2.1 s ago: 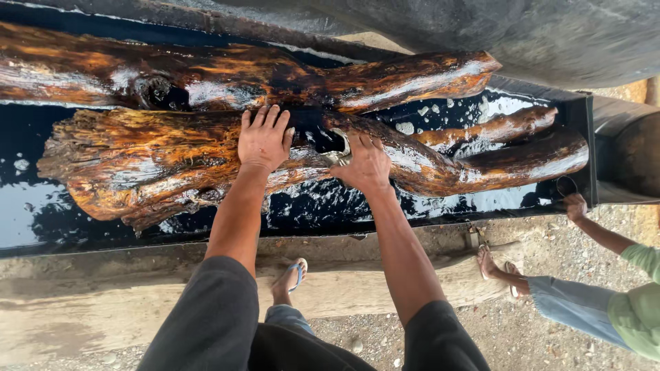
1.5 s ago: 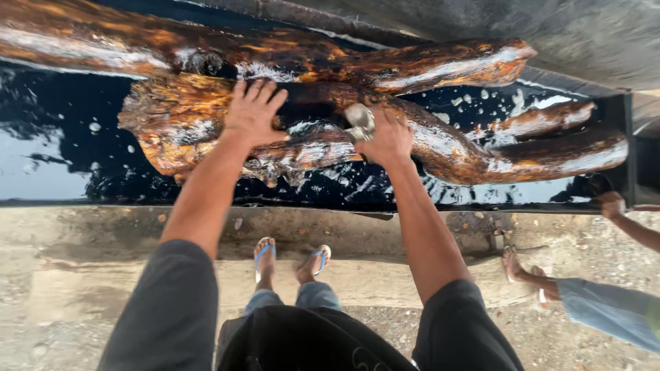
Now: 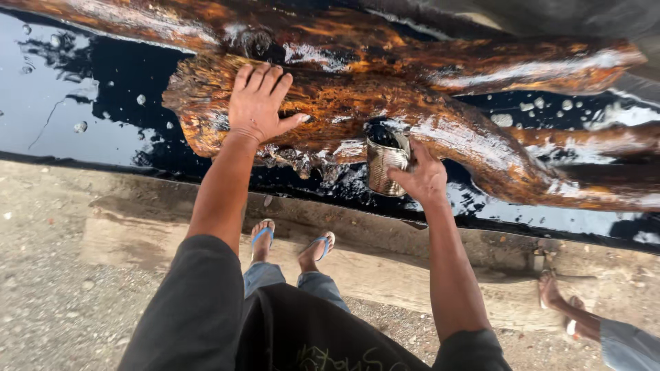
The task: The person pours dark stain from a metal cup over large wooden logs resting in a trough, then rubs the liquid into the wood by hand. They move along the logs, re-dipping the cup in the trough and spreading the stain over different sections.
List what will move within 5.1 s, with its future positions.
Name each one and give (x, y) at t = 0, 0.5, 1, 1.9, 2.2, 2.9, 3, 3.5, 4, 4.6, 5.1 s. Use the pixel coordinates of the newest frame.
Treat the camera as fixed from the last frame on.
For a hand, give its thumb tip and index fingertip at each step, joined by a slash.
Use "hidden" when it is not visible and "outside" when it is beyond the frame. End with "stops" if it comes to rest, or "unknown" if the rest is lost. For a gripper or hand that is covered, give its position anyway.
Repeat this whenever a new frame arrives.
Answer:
ribbed metal tin cup: (387, 162) (368, 154) (377, 186) (380, 195) (376, 186) (352, 139) (349, 137) (342, 165) (405, 191) (411, 194) (385, 180)
large curved log with a gnarled, flared end: (382, 115) (382, 117) (383, 120) (385, 124) (386, 119) (394, 106) (395, 101) (389, 106) (396, 116) (397, 122) (384, 120)
left hand: (304, 114)/(286, 73) (315, 100)/(310, 75) (308, 98)/(303, 76) (269, 101)/(266, 81) (286, 97)/(281, 77) (273, 124)/(297, 56) (270, 122)/(300, 55) (273, 121)/(295, 55) (293, 118)/(287, 56) (310, 113)/(296, 74) (309, 97)/(302, 80)
right hand: (389, 172)/(412, 138) (365, 155)/(385, 118) (376, 202)/(392, 168) (377, 202)/(379, 173) (371, 205)/(393, 173) (353, 153)/(368, 106) (348, 151)/(361, 103) (332, 176)/(342, 129) (406, 211)/(420, 175) (416, 199)/(420, 173) (382, 198)/(404, 168)

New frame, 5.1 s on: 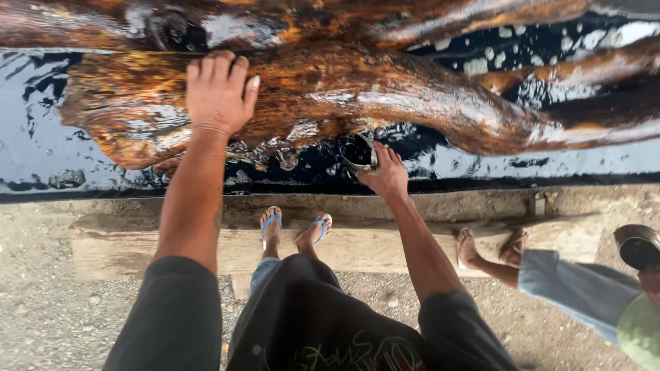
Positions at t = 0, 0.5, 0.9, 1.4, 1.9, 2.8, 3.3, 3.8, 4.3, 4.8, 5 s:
ribbed metal tin cup: (358, 154) (361, 137) (348, 110) (296, 86) (400, 152) (357, 167) (341, 142) (339, 127) (346, 167) (342, 165) (357, 166)
large curved log with a gnarled, flared end: (340, 90) (348, 90) (358, 67) (341, 93) (362, 89) (360, 94) (362, 89) (360, 90) (356, 90) (347, 96) (349, 95)
left hand: (253, 79)/(241, 61) (277, 73)/(267, 55) (301, 72)/(298, 44) (224, 88)/(209, 34) (246, 78)/(217, 41) (281, 64)/(266, 47) (305, 79)/(301, 43) (311, 105)/(306, 55) (305, 114)/(289, 55) (292, 116)/(278, 57) (293, 113)/(279, 57)
right hand: (358, 173)/(375, 137) (360, 143)/(381, 98) (345, 121)/(346, 62) (295, 102)/(270, 31) (393, 169)/(414, 125) (362, 168)/(359, 141) (345, 151)/(361, 110) (350, 124)/(368, 107) (343, 168)/(367, 162) (347, 154)/(353, 171) (359, 161)/(380, 168)

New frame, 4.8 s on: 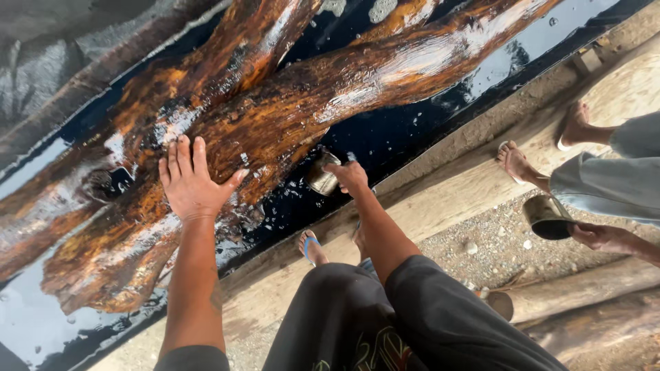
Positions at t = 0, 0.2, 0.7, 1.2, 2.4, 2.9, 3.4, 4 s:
ribbed metal tin cup: (325, 174) (338, 166) (298, 156) (316, 130) (364, 143) (353, 117) (349, 125) (331, 158)
large curved log with a gnarled, flared end: (278, 122) (279, 119) (285, 107) (278, 113) (283, 111) (287, 104) (294, 95) (284, 108)
left hand: (243, 173)/(198, 137) (243, 170)/(198, 135) (241, 166)/(197, 131) (237, 168)/(192, 134) (234, 174)/(191, 138) (236, 166)/(194, 133) (239, 160)/(197, 125) (254, 151)/(210, 114)
right hand: (320, 164)/(341, 170) (335, 162)/(363, 152) (307, 156)/(323, 139) (338, 130)/(330, 135) (359, 162)/(381, 128) (375, 108)/(366, 115) (361, 130)/(381, 104) (337, 189)/(354, 141)

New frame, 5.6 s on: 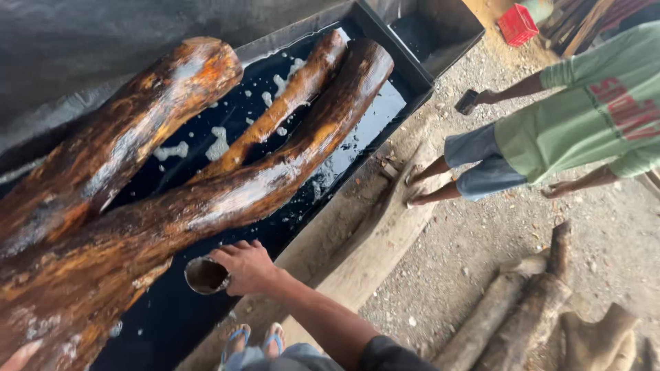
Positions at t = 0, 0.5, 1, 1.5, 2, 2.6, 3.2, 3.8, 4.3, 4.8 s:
ribbed metal tin cup: (208, 275) (212, 266) (234, 251) (232, 240) (205, 132) (163, 118) (180, 71) (214, 53) (228, 246) (233, 254)
large curved log with a gnarled, flared end: hidden hidden (131, 226) (119, 237) (104, 256) (99, 258) (113, 251) (119, 251) (106, 250) (121, 232)
right hand: (233, 286)/(211, 254) (228, 277)/(211, 253) (237, 251)/(219, 233) (245, 256)/(237, 215) (219, 154)/(199, 96) (179, 133)/(143, 87) (202, 89)/(168, 46) (235, 78)/(218, 25) (249, 257)/(231, 220) (241, 253)/(212, 242)

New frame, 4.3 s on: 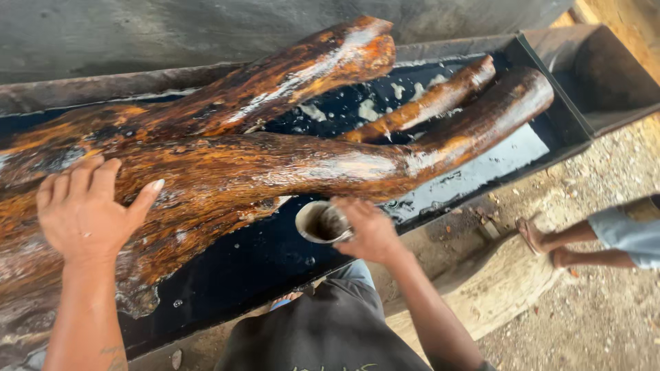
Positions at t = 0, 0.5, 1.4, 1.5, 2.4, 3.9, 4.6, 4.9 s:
ribbed metal tin cup: (324, 223) (315, 243) (295, 190) (296, 184) (406, 57) (352, 35) (337, 193) (291, 249)
large curved log with a gnarled, flared end: (227, 180) (242, 171) (233, 179) (234, 177) (244, 179) (248, 171) stops
left hand: (152, 188)/(109, 172) (136, 192)/(100, 178) (189, 172)/(154, 154) (204, 169)/(174, 150) (212, 151)/(196, 152) (217, 140)/(202, 138) (219, 137)/(202, 135) (220, 135)/(201, 132)
right hand: (338, 244)/(337, 197) (322, 246)/(301, 223) (303, 205)/(299, 148) (302, 197)/(297, 140) (412, 70)/(407, 25) (353, 49)/(354, 24) (357, 210)/(342, 166) (311, 258)/(286, 227)

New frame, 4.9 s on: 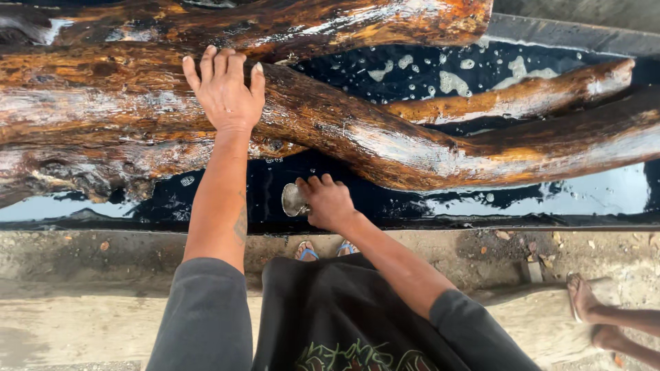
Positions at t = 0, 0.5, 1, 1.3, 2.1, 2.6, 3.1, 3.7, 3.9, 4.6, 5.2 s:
ribbed metal tin cup: (297, 199) (301, 201) (340, 177) (380, 103) (454, 9) (514, 5) (525, 21) (517, 6) (518, 1) outside (302, 46)
large curved log with a gnarled, flared end: (280, 108) (282, 110) (281, 105) (273, 110) (273, 113) (272, 112) (269, 113) (270, 115) (273, 112) (282, 120) (296, 125)
left hand: (257, 61)/(242, 53) (253, 65)/(238, 59) (250, 62)/(234, 57) (248, 60)/(232, 56) (233, 68)/(227, 56) (226, 70)/(222, 65) (225, 73)/(220, 69) (222, 77)/(218, 72) (225, 77)/(220, 73) (239, 104)/(234, 94) (246, 102)/(241, 90)
right hand: (313, 215)/(299, 177) (309, 206)/(296, 177) (345, 200)/(358, 147) (384, 126)/(399, 67) (450, 12)/outside (509, 10)/outside (513, 29)/outside (508, 9)/outside (504, 4)/outside (427, 17)/outside (297, 79)/(327, 7)

